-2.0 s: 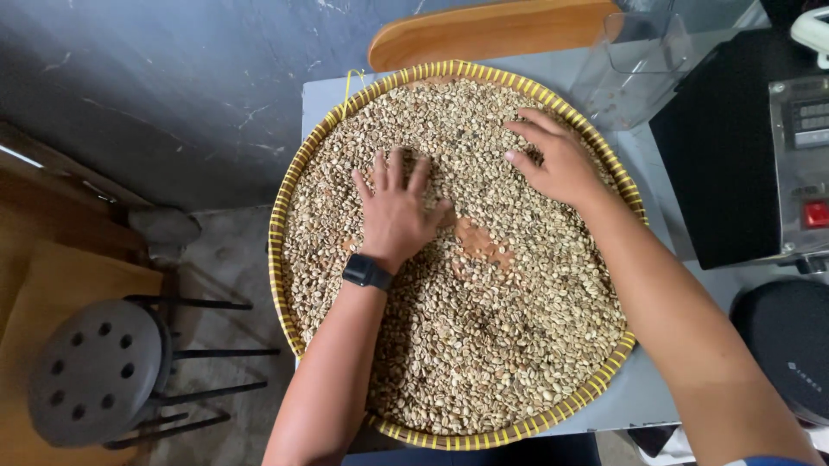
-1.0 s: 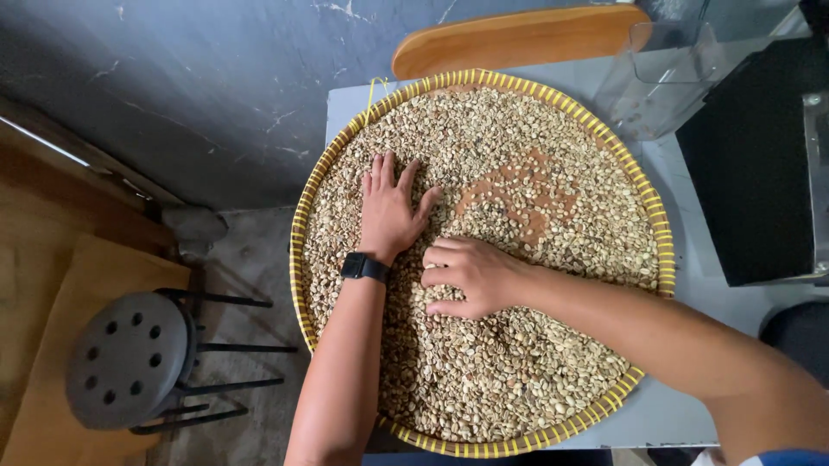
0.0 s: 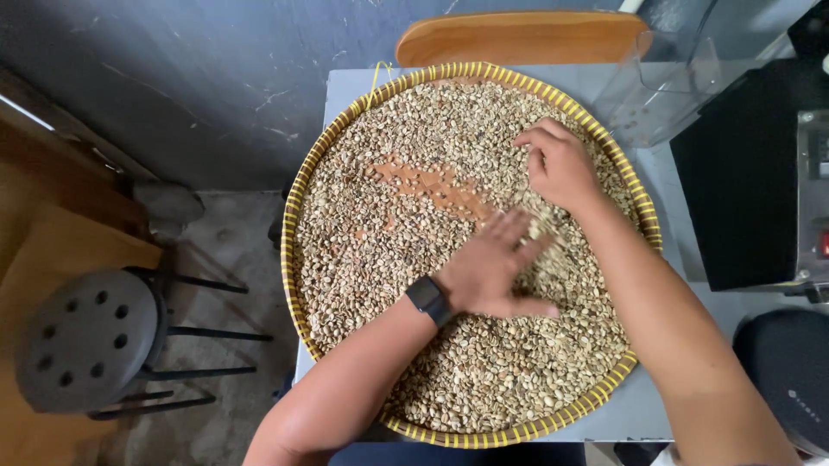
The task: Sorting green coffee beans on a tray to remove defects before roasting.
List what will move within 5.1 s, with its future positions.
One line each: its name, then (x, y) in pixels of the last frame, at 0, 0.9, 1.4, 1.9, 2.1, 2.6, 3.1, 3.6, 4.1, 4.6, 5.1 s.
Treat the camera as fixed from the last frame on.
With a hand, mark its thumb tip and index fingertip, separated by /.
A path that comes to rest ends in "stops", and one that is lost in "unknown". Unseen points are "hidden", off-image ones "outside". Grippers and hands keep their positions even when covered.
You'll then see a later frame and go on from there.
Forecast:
left hand: (565, 317)/(556, 233) (464, 195)/(468, 186) (445, 177)/(422, 147) (432, 174)/(405, 144) (435, 175)/(424, 147) (443, 180)/(447, 165) (443, 183)/(424, 155) (499, 240)/(489, 188) (497, 228)/(493, 215) (487, 220)/(475, 210) (488, 228)/(475, 216)
right hand: (530, 148)/(514, 145) (535, 147)/(524, 141) (494, 173)/(490, 148) (445, 237)/(433, 202) (449, 232)/(438, 215) (480, 191)/(471, 189) (490, 196)/(492, 190) (505, 172)/(499, 169) (518, 170)/(511, 160) (517, 171)/(510, 160) (513, 175)/(511, 172)

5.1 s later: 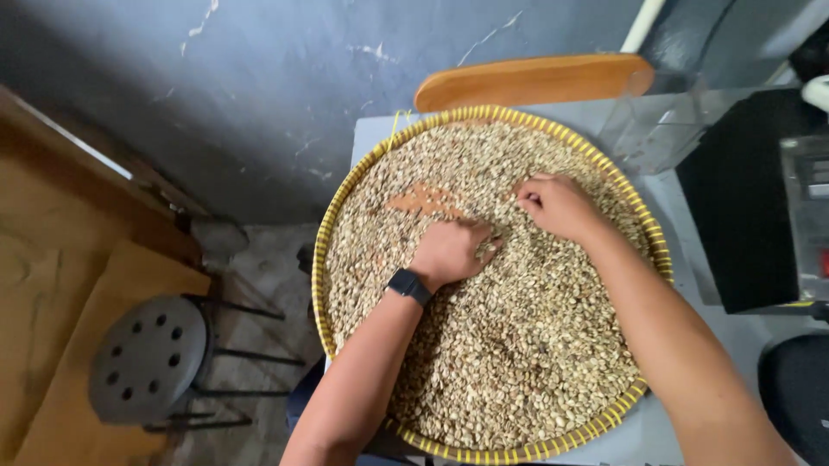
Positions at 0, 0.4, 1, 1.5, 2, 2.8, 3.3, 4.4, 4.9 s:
left hand: (498, 254)/(486, 243) (495, 248)/(482, 242) (490, 251)/(487, 239) (472, 234)/(470, 223) (470, 222)/(465, 211) (523, 225)/(516, 183) (528, 287)/(539, 254) (489, 195)/(455, 153) (567, 251)/(551, 208)
right hand: (522, 204)/(520, 201) (523, 208)/(523, 206) (517, 237)/(509, 238) (504, 257)/(498, 257) (514, 226)/(506, 226) (519, 204)/(513, 200) (523, 207)/(516, 203) (526, 201)/(516, 199) (529, 186)/(523, 183)

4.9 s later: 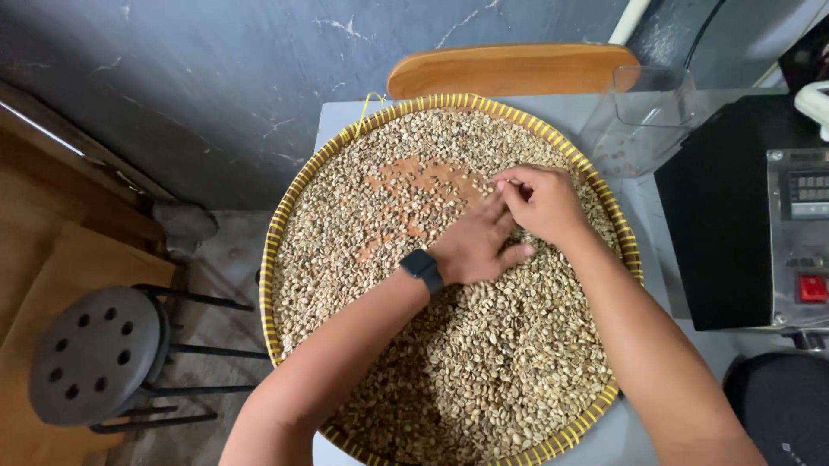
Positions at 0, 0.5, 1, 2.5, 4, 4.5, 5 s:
defective coffee bean: hidden hidden hidden hidden (477, 225) (514, 170) (600, 117)
left hand: (535, 257)/(522, 210) (519, 380)/(535, 324) (432, 283)/(421, 235) (421, 205)/(430, 185) (422, 208)/(413, 190) (424, 210)/(417, 191) (426, 209)/(420, 188)
right hand: (500, 186)/(493, 181) (497, 192)/(489, 187) (499, 203)/(491, 197) (502, 203)/(483, 197) (485, 232)/(485, 230) (515, 171)/(513, 169) (603, 116)/(602, 111)

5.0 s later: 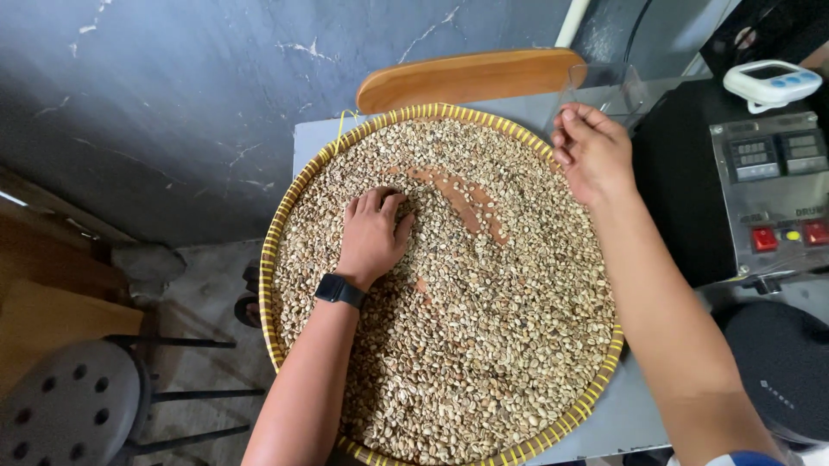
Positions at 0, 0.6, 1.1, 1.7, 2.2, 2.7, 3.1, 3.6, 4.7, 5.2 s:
defective coffee bean: (562, 114) (561, 111) (603, 109) hidden hidden hidden hidden hidden hidden hidden
defective coffee bean: hidden hidden hidden hidden (507, 183) (509, 186) (533, 138) (600, 112) hidden hidden
right hand: (565, 113)/(563, 109) (565, 110)/(560, 109) (601, 106)/(605, 109) (527, 147)/(520, 145) (513, 186)/(509, 181) (512, 189)/(513, 187) (534, 143)/(534, 139) (600, 116)/(598, 114) (510, 188)/(496, 174) (505, 195)/(496, 190)

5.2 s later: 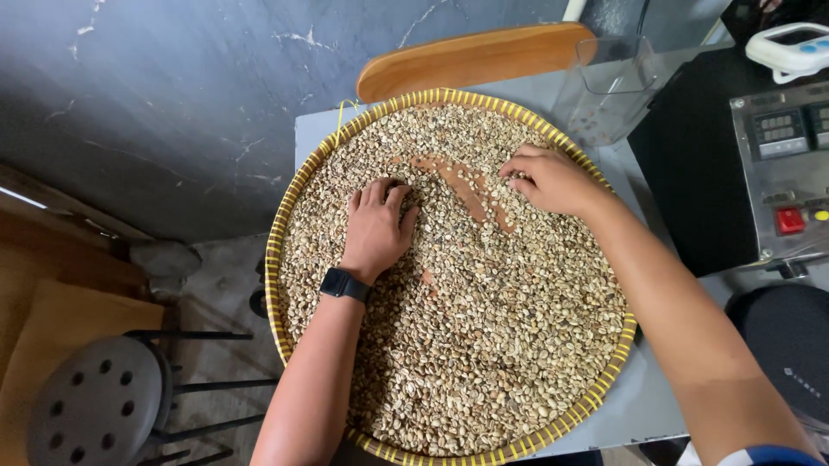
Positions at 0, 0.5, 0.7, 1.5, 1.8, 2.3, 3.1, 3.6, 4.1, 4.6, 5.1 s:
defective coffee bean: hidden (506, 191) (507, 176) (598, 91) hidden hidden hidden hidden hidden hidden hidden
defective coffee bean: hidden hidden hidden hidden hidden (548, 164) (612, 82) hidden hidden hidden hidden
right hand: (513, 179)/(504, 175) (510, 194)/(510, 189) (512, 175)/(510, 171) (599, 94)/(593, 92) (532, 139)/(527, 134) (560, 156)/(548, 165) (615, 85)/(611, 79) (547, 140)/(539, 136) (531, 168)/(515, 157) (525, 168)/(516, 163) (530, 169)/(521, 164)

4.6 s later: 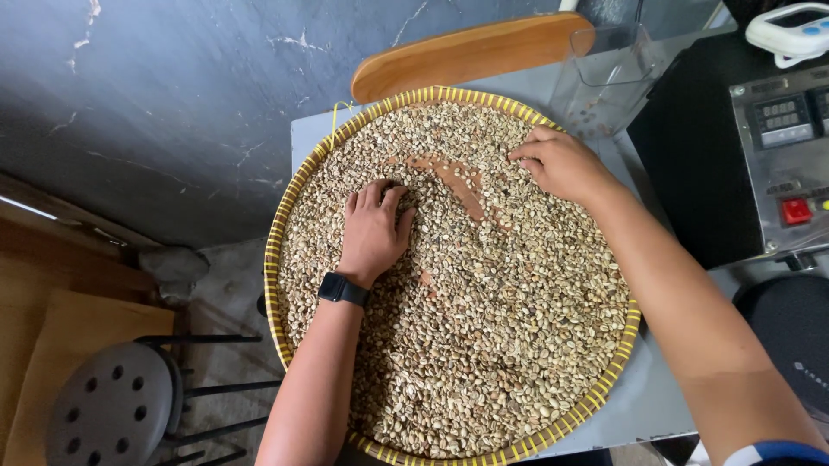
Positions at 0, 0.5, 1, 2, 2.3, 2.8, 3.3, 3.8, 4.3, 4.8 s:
defective coffee bean: hidden hidden hidden (555, 209) (549, 209) (570, 105) (612, 77) hidden hidden hidden
defective coffee bean: hidden hidden hidden hidden hidden hidden hidden hidden (525, 196) (600, 81)
right hand: (522, 164)/(514, 159) (528, 165)/(519, 160) (524, 167)/(521, 166) (559, 214)/(562, 210) (554, 216)/(554, 210) (571, 103)/(570, 102) (614, 86)/(612, 77) (541, 193)/(532, 194) (529, 196)/(524, 198) (600, 84)/(598, 82)

